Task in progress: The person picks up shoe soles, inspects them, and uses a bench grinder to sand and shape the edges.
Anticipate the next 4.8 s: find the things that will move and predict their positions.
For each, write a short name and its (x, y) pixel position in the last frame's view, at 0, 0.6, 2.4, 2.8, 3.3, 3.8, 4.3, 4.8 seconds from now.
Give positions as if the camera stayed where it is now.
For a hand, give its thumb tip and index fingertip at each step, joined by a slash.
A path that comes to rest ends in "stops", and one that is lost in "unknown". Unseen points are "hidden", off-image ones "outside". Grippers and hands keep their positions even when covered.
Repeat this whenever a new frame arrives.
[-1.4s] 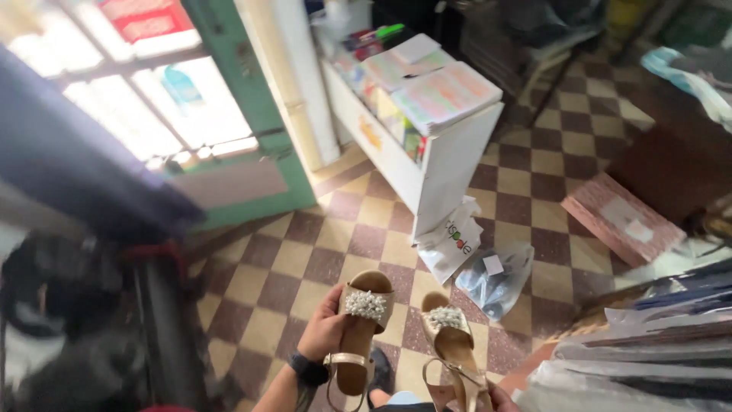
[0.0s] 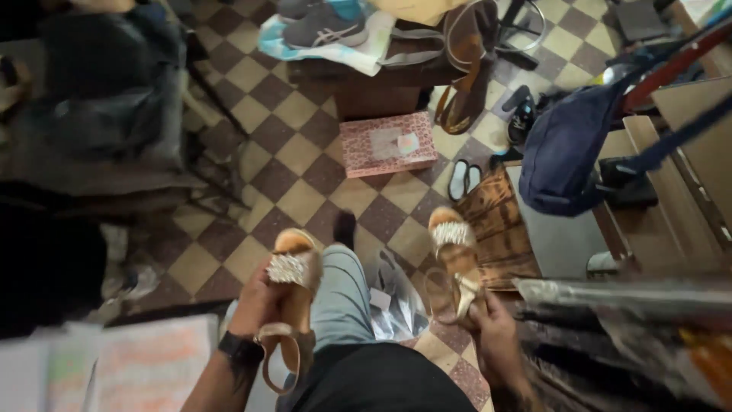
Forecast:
gold sandal with beaded strap: (289, 300) (314, 74) outside outside outside outside stops
gold sandal with beaded strap: (456, 261) (566, 33) outside outside outside outside stops
left hand: (298, 277)/(299, 254) (320, 61)/(323, 60) outside outside outside outside outside outside
right hand: (471, 305)/(466, 285) (547, 96)/(554, 87) outside outside outside outside outside outside

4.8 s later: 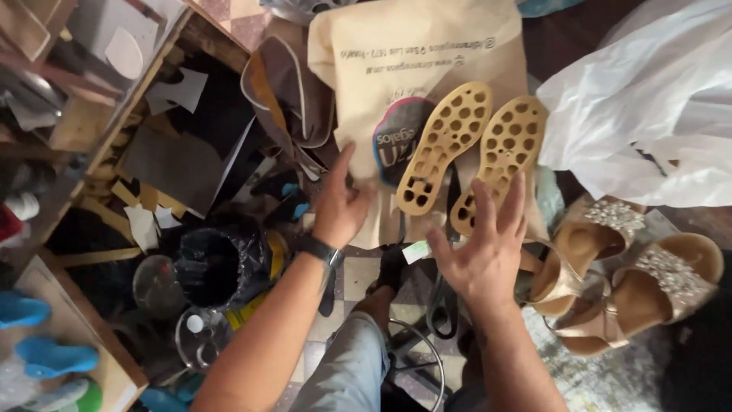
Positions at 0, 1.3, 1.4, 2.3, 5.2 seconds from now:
beige printed tote bag: (406, 114) outside outside outside outside
left hand: (371, 187)/(349, 145) outside outside outside outside
right hand: (424, 222)/(482, 176) (312, 303)/(303, 292) (222, 400)/(217, 368) outside outside

